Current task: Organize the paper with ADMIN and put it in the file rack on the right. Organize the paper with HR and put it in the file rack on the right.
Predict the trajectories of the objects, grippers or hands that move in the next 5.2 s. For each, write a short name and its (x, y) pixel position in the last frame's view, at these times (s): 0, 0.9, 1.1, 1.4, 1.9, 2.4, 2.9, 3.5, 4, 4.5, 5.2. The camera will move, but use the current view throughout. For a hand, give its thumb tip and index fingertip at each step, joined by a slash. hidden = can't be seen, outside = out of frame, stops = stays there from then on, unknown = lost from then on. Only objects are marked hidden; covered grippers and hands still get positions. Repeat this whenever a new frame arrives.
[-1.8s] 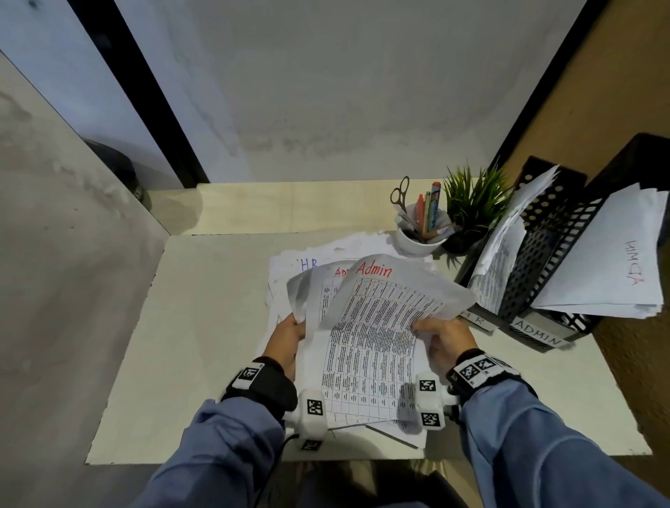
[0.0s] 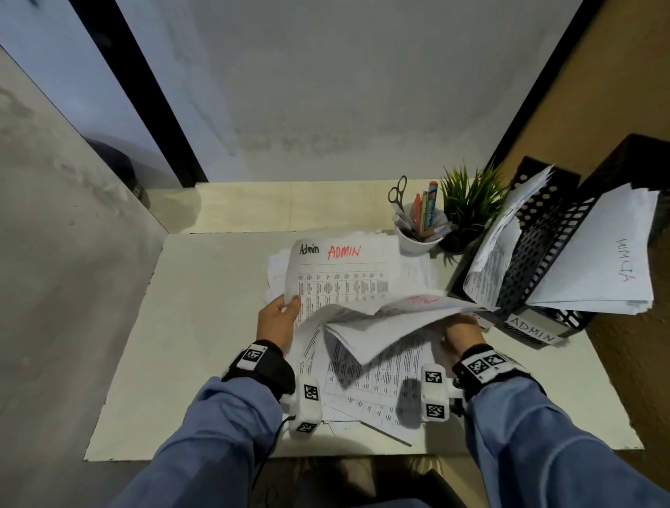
printed sheets marked Admin in red: (366, 319) (376, 281) (376, 284) (379, 282) (443, 271) (665, 187) outside (595, 233) (607, 253) stops
printed sheets marked H.R. in blue: (315, 265) (315, 265) (315, 265) (315, 265) (315, 265) (315, 265) (315, 265) (315, 265) (315, 265) (382, 294) (363, 329)
left hand: (299, 298)/(302, 295) (349, 290)/(346, 286) (351, 284)/(338, 263) (347, 288)/(348, 283) (402, 282)/(391, 304) (598, 217)/(631, 192) (625, 266)/(664, 211) (572, 289)/(572, 260) (320, 316)/(291, 318) (314, 333)/(326, 326) (305, 317)/(279, 320)
right hand: (437, 320)/(441, 310) (410, 298)/(418, 290) (418, 282)/(427, 274) (410, 298)/(412, 292) (476, 277)/(474, 282) (607, 281)/(617, 286) outside (641, 251)/(660, 212) (431, 326)/(420, 314) (405, 355)/(404, 340) (407, 339)/(398, 327)

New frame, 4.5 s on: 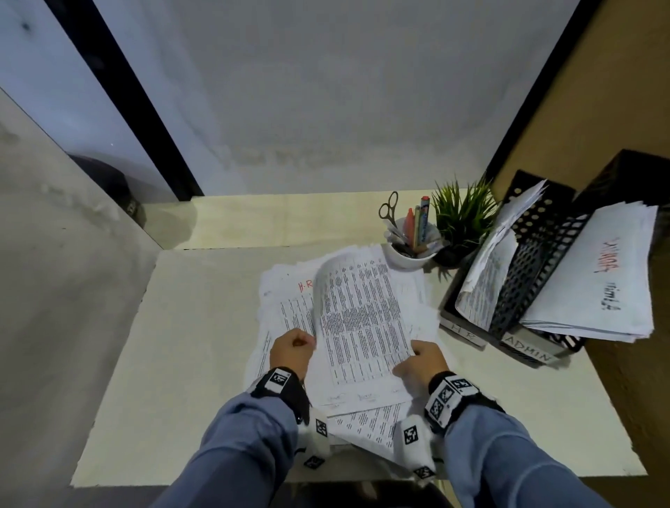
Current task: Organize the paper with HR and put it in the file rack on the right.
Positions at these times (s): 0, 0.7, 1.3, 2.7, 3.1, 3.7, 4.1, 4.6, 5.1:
printed sheets marked H.R. in blue: (359, 327) (343, 364) (345, 367) (408, 243) (509, 202) (592, 220) (558, 212) (542, 212) (498, 254)
left hand: (305, 352)/(316, 346) (296, 336)/(270, 339) (272, 340)/(290, 338) (352, 225)/(346, 235) (424, 197)/(426, 204) (527, 220)/(515, 221) (503, 230)/(495, 232) (463, 238)/(459, 225) (312, 335)/(301, 327)
right hand: (397, 375)/(397, 359) (399, 359)/(389, 347) (398, 364)/(391, 348) (476, 233)/(505, 240) (527, 272)/(523, 277) (556, 235)/(555, 223) (512, 261)/(525, 236) (475, 261)/(497, 232) (425, 367)/(430, 365)

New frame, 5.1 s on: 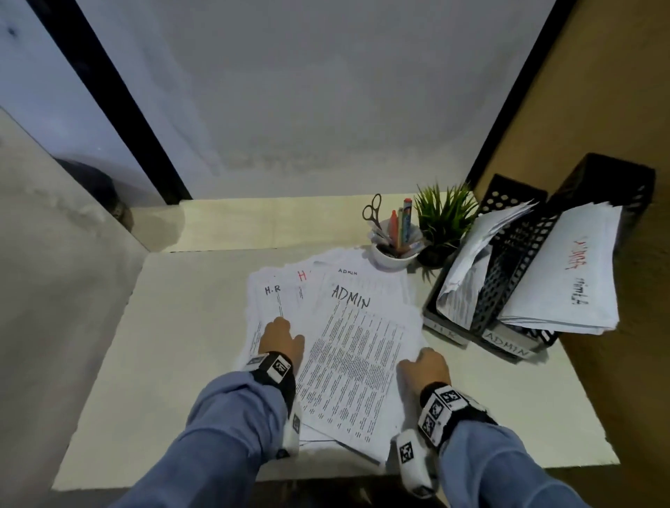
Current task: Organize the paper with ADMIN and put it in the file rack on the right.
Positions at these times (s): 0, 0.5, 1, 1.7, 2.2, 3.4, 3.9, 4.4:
printed sheets with large black ADMIN heading: (356, 367) (347, 366) (356, 358) (347, 363) (345, 267) (468, 242) (571, 236) (652, 232)
left hand: (298, 335)/(287, 328) (312, 358)/(306, 356) (301, 338)/(302, 346) (285, 365)/(305, 347) (313, 274)/(303, 259) (394, 258)/(402, 273) unknown
right hand: (408, 364)/(413, 363) (398, 353)/(404, 354) (422, 351)/(425, 338) (393, 347)/(391, 331) (396, 261)/(404, 253) (568, 266)/(609, 246) unknown

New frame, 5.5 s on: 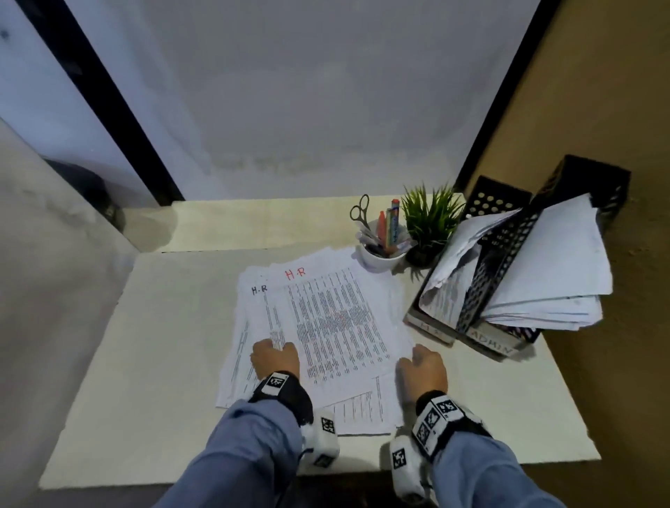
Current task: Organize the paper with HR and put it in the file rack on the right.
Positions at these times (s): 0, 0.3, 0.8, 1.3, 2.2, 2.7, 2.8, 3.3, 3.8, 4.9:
printed sheets marked H.R in red: (335, 325) (335, 325) (327, 312) (336, 358) (328, 354) (332, 353) (337, 342) (348, 271) (355, 244) (485, 235)
left hand: (288, 346)/(271, 344) (311, 338)/(278, 347) (307, 330)/(291, 346) (289, 372)/(300, 366) (265, 354)/(271, 355) (281, 351)/(279, 350) (277, 321)/(274, 342) (296, 292)/(279, 269) (305, 268)/(308, 267) (454, 256)/(450, 255)
right hand: (406, 361)/(407, 362) (396, 354)/(394, 350) (391, 343)/(391, 336) (372, 352)/(383, 324) (374, 360)/(369, 350) (374, 350)/(380, 329) (374, 343)/(388, 318) (381, 295)/(390, 282) (425, 255)/(443, 231) (469, 267)/(476, 253)

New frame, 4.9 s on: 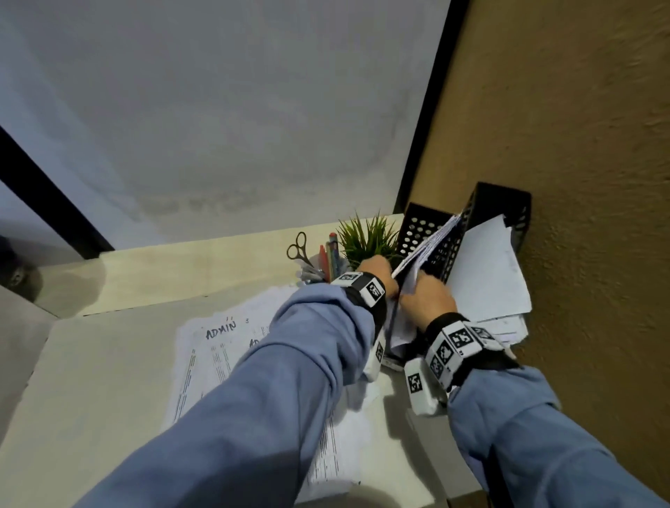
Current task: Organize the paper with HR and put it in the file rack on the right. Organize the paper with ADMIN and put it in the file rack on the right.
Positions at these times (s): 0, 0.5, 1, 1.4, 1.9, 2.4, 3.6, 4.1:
printed sheets marked H.R in red: (419, 262) (401, 269) stops
printed sheets with small black ADMIN heading: (239, 346) (239, 346) (239, 346) (273, 408) (268, 403) (291, 397) (274, 346) (399, 268)
left hand: (391, 287)/(389, 285) (274, 355)/(265, 354) (234, 404)/(223, 408) (227, 411)/(226, 403) (204, 401)/(205, 398) (209, 387)/(204, 386) (244, 369)/(247, 380) (366, 295)/(344, 334)
right hand: (406, 296)/(413, 281) (378, 320)/(379, 355) (323, 397)/(336, 376) (304, 382)/(330, 366) (342, 374)/(345, 366) (331, 365)/(334, 353) (310, 361)/(309, 352) (509, 283)/(550, 283)

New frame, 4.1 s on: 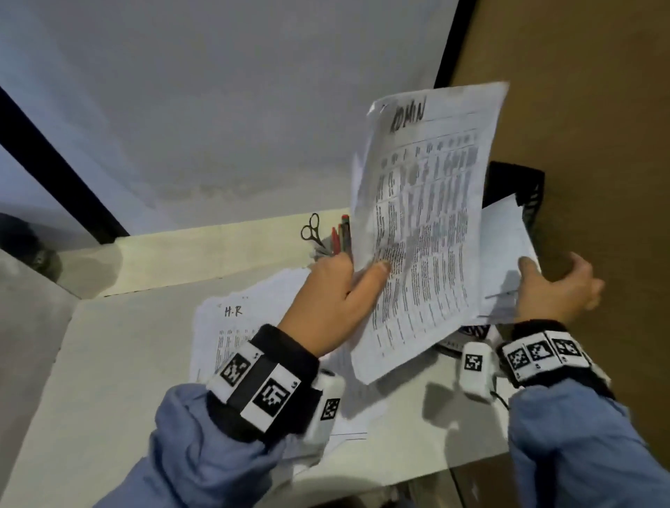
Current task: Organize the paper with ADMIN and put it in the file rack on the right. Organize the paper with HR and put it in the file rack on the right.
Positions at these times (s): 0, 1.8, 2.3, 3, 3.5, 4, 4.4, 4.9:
printed sheets with small black ADMIN heading: (424, 230) (519, 219) (515, 221) (510, 223) (505, 229) (487, 249) (496, 260) (496, 260)
printed sheets marked H.R in black: (239, 333) (239, 333) (239, 333) (239, 333) (239, 333) (239, 333) (239, 333) (241, 382)
left hand: (388, 261)/(368, 297) (466, 287)/(495, 238) unknown

